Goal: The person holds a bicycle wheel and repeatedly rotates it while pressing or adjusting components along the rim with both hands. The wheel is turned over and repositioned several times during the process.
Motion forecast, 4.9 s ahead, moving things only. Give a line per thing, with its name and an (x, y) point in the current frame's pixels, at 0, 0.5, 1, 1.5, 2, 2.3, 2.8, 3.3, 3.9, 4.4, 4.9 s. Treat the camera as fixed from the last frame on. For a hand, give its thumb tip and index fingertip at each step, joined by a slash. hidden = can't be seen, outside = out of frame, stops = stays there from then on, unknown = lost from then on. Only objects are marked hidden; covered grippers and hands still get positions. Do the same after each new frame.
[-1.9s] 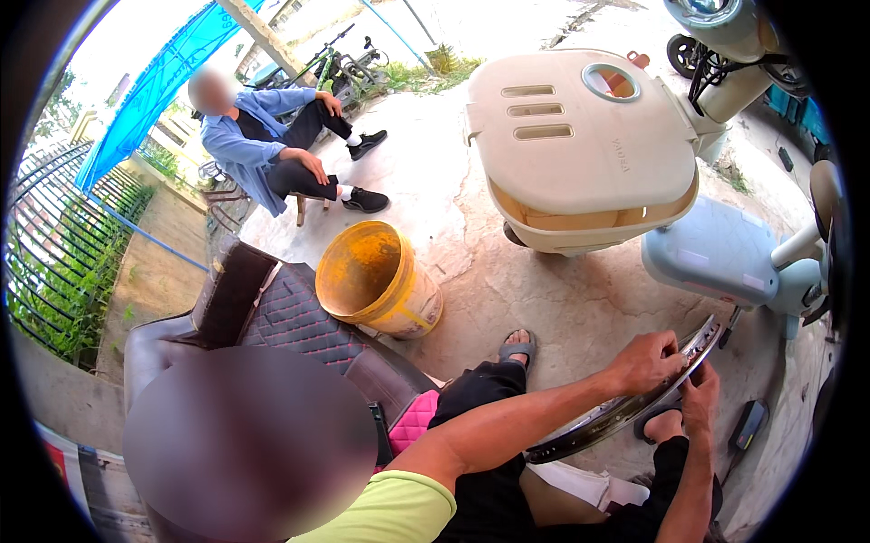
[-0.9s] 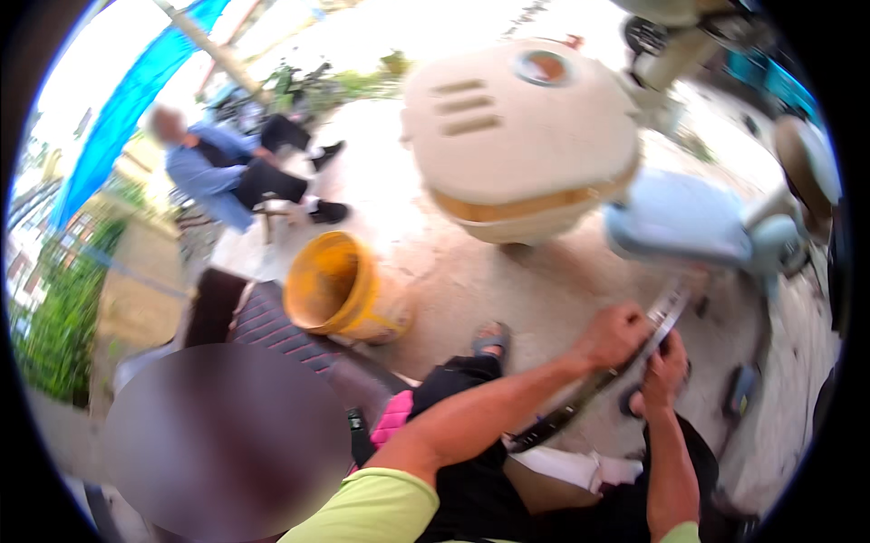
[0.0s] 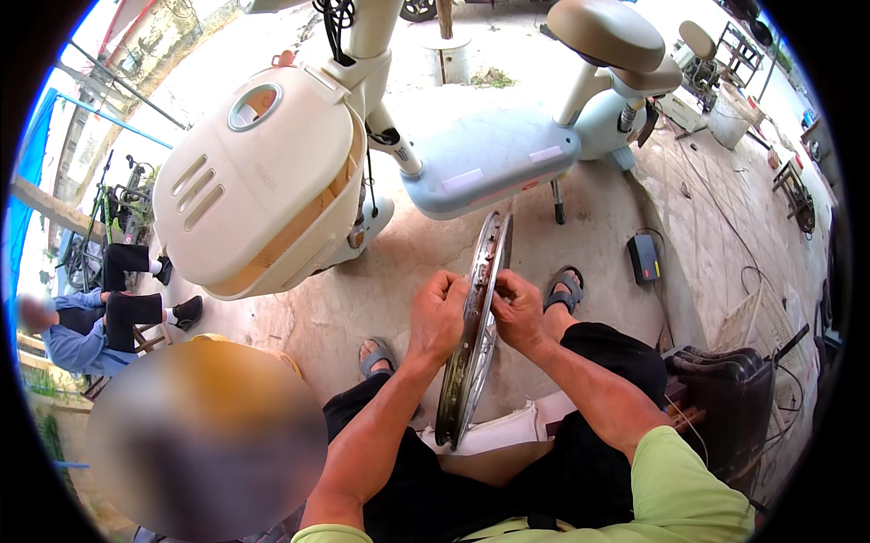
left hand: (462, 279)/(465, 291) (482, 289)/(479, 298) (482, 299)/(483, 292) (485, 303)/(489, 295) (488, 302)/(485, 302) stops
right hand: (482, 290)/(482, 282) (493, 296)/(490, 288) (486, 304)/(482, 290) (480, 310)/(479, 291) (487, 312)/(488, 303) (486, 313)/(484, 303) (484, 313)/(481, 304) (484, 313)/(481, 305) (484, 312)/(481, 302) (484, 315)/(481, 305) (480, 319)/(474, 304)

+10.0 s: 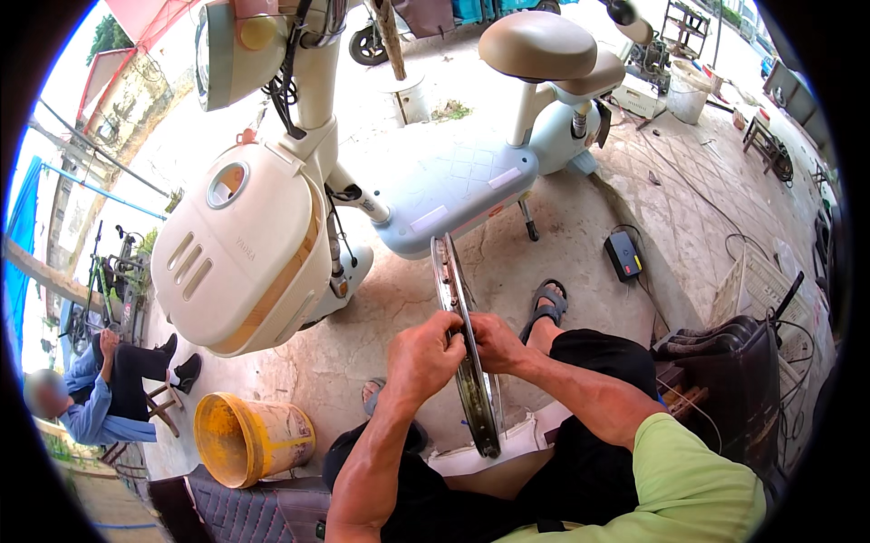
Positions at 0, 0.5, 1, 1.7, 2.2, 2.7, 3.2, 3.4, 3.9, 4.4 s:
right hand: (453, 342)/(449, 332) (453, 342)/(451, 333) (458, 343)/(456, 335) (460, 345)/(458, 336) (461, 347)/(460, 335) (460, 334)/(447, 328) (467, 332)/(452, 331) (465, 335)/(451, 333) stops

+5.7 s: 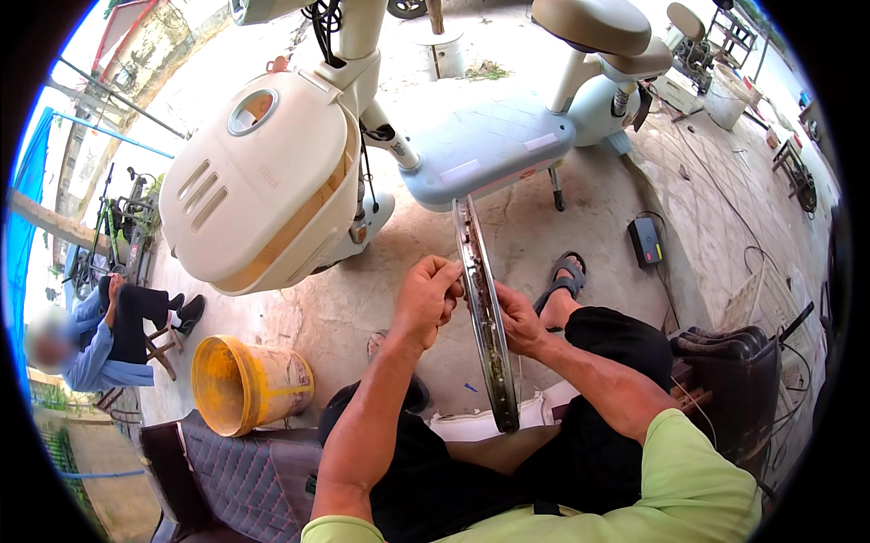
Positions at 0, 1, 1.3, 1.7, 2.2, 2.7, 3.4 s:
left hand: (453, 260)/(452, 273) (479, 268)/(480, 283) (470, 269)/(473, 283) (470, 270)/(468, 285) (476, 274)/(477, 284) (489, 291)/(484, 299) (489, 284)/(484, 278)
right hand: (481, 299)/(466, 292) (484, 275)/(487, 277) (482, 275)/(493, 273) (475, 274)/(481, 268) (470, 279)/(469, 283) (474, 289)/(469, 287) (474, 291)/(468, 281)

